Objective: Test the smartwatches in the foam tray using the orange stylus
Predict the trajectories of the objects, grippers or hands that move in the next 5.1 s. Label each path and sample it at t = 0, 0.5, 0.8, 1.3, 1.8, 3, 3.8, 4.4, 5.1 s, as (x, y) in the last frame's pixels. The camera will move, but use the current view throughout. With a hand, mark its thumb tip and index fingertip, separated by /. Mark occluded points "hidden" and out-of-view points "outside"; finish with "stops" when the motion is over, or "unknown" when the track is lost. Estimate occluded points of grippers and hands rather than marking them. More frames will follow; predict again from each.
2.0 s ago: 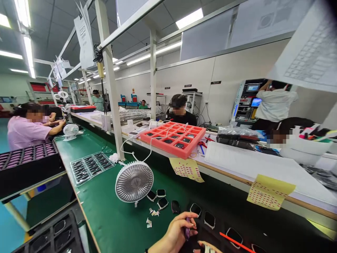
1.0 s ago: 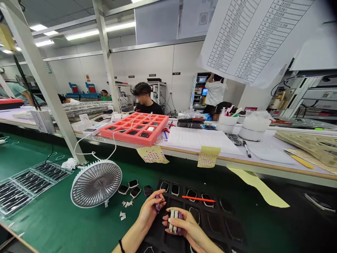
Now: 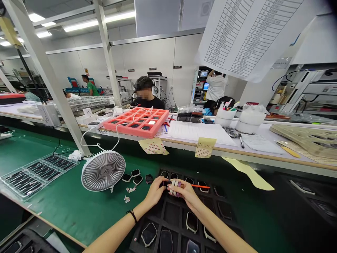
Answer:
stack of three white and purple smartwatches: (174, 188) (173, 189) (176, 187) (165, 191) (157, 202) hidden hidden hidden hidden
stack of four white and purple smartwatches: hidden hidden hidden hidden hidden (195, 224) (212, 230) (215, 229) (219, 226)
left hand: (164, 188)/(170, 182) (163, 189)/(169, 184) (165, 192)/(171, 177) (166, 200)/(167, 182) (162, 217)/(166, 194) (192, 230)/(202, 218) (212, 245)/(219, 224) (214, 241)/(218, 227) (224, 234)/(226, 224)
right hand: (171, 187)/(170, 181) (169, 188)/(168, 182) (171, 185)/(171, 181) (170, 185)/(166, 181) (170, 190)/(165, 183) (227, 241)/(221, 227) (246, 247)/(237, 237) (252, 251)/(241, 240) (253, 250)/(242, 240)

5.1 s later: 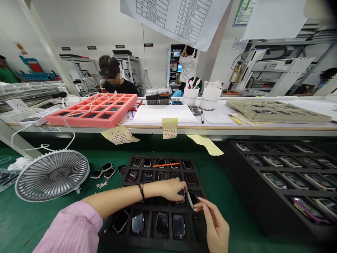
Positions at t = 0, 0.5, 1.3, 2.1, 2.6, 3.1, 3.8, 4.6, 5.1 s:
stack of four white and purple smartwatches: (182, 195) (189, 198) (198, 202) (196, 199) (195, 196) (190, 210) (183, 232) (185, 235) (154, 211)
left hand: (185, 201)/(189, 192) (196, 210)/(200, 204) (193, 209)/(204, 204) (196, 208)/(202, 206) (193, 204)/(198, 194) (201, 204)/(203, 201) (179, 243)/(182, 224) (182, 239)/(192, 229) (152, 213)/(158, 202)
right hand: (205, 206)/(198, 201) (209, 207)/(203, 202) (211, 208)/(205, 202) (217, 208)/(214, 200) (218, 207)/(215, 200) (218, 207)/(214, 202) (218, 207)/(213, 203) (215, 209)/(213, 205) (155, 208)/(157, 193)

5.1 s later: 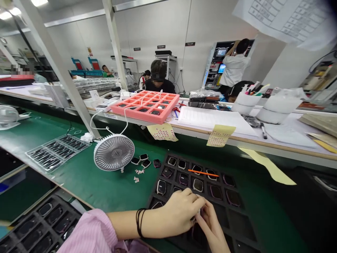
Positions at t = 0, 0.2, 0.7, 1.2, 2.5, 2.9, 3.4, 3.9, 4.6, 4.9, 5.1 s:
stack of four white and purple smartwatches: (197, 214) (178, 218) (176, 198) (176, 194) (180, 204) (178, 205) (172, 202) (177, 198) stops
small plastic clip: hidden hidden (140, 172) (147, 169) (174, 184) (172, 189) hidden hidden hidden hidden hidden
left hand: (196, 216)/(203, 207) (173, 211)/(183, 200) (142, 172)/(145, 171) (148, 169)/(150, 169) (172, 187)/(175, 187) (172, 191)/(175, 189) (159, 181)/(160, 181) (135, 173)/(137, 174) (136, 173)/(138, 174) (137, 171)/(136, 172) (139, 170)/(138, 173)
right hand: (198, 211)/(198, 198) (175, 204)/(176, 190) (178, 190)/(173, 185) (182, 186)/(173, 180) (181, 209)/(185, 190) (181, 210)/(184, 190) (174, 200)/(179, 182) (181, 192)/(183, 177) (185, 189)/(181, 176) (184, 189)/(178, 176) (184, 189)/(178, 176)

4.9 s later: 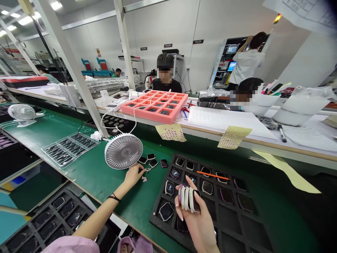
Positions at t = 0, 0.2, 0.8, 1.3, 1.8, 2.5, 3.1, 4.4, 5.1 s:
stack of four white and purple smartwatches: (189, 199) (189, 199) (199, 199) (203, 201) (201, 203) (196, 197) (183, 206) (165, 219) (171, 214)
small plastic clip: (147, 170) (148, 170) (192, 185) (198, 187) hidden hidden hidden hidden hidden
left hand: (144, 169)/(144, 171) (146, 169)/(145, 172) (190, 187)/(191, 190) (196, 189)/(199, 191) (190, 198)/(201, 189) (149, 173)/(148, 174) (178, 205)/(177, 208) (152, 188)/(146, 189) (143, 179)/(145, 178)
right hand: (195, 190)/(188, 177) (195, 190)/(188, 177) (207, 195)/(205, 180) (206, 200)/(213, 186) (202, 199)/(208, 185) (201, 192)/(199, 178) (185, 193)/(173, 190) (165, 208)/(161, 197) (171, 202)/(165, 192)

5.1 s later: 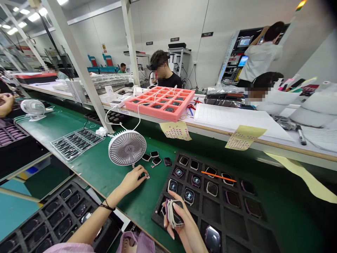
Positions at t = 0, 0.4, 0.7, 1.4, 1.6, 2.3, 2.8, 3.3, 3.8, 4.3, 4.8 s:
stack of four white and purple smartwatches: (173, 213) (176, 213) (179, 210) (175, 223) (176, 221) (175, 221) (192, 205) (191, 210) (191, 214) (206, 208) (221, 210)
small plastic clip: (147, 176) (146, 176) (167, 186) hidden hidden hidden hidden hidden hidden hidden hidden
left hand: (146, 176)/(148, 175) (149, 177)/(149, 178) (163, 185)/(168, 184) (172, 221)/(179, 226) (172, 223)/(177, 225) (174, 223)/(168, 209) (184, 208)/(199, 193) (198, 229)/(201, 203) (198, 234)/(205, 208) (185, 201)/(183, 185) (173, 189)/(175, 185)
right hand: (174, 202)/(168, 191) (176, 202)/(170, 190) (183, 197)/(169, 191) (176, 205)/(165, 217) (176, 206)/(165, 216) (175, 207)/(164, 201) (186, 200)/(196, 182) (193, 208)/(188, 190) (188, 218)/(188, 201) (200, 209)/(197, 196) (210, 209)/(211, 196)

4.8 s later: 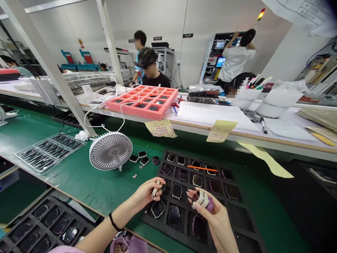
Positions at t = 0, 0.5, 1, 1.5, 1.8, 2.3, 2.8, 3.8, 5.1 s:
stack of four white and purple smartwatches: (204, 200) (226, 201) (206, 202) (206, 203) (206, 203) (206, 205) (206, 205) (233, 206) (236, 209)
white smartwatch: (156, 189) (152, 185) (155, 188) (155, 189) (155, 190) (156, 191) (156, 191) (204, 197) (200, 199)
left hand: (161, 187)/(163, 184) (157, 182)/(159, 179) (158, 189)/(160, 174) (158, 191)/(161, 177) (158, 192)/(162, 178) (160, 193)/(162, 178) (159, 193)/(163, 179) (204, 205)/(212, 191) outside/(231, 223)
right hand: (195, 201)/(196, 189) (214, 200)/(216, 189) (197, 203)/(199, 192) (197, 204)/(199, 193) (197, 205)/(199, 194) (198, 205)/(199, 195) (198, 205)/(199, 195) (222, 208)/(224, 194) (236, 206)/(230, 196)

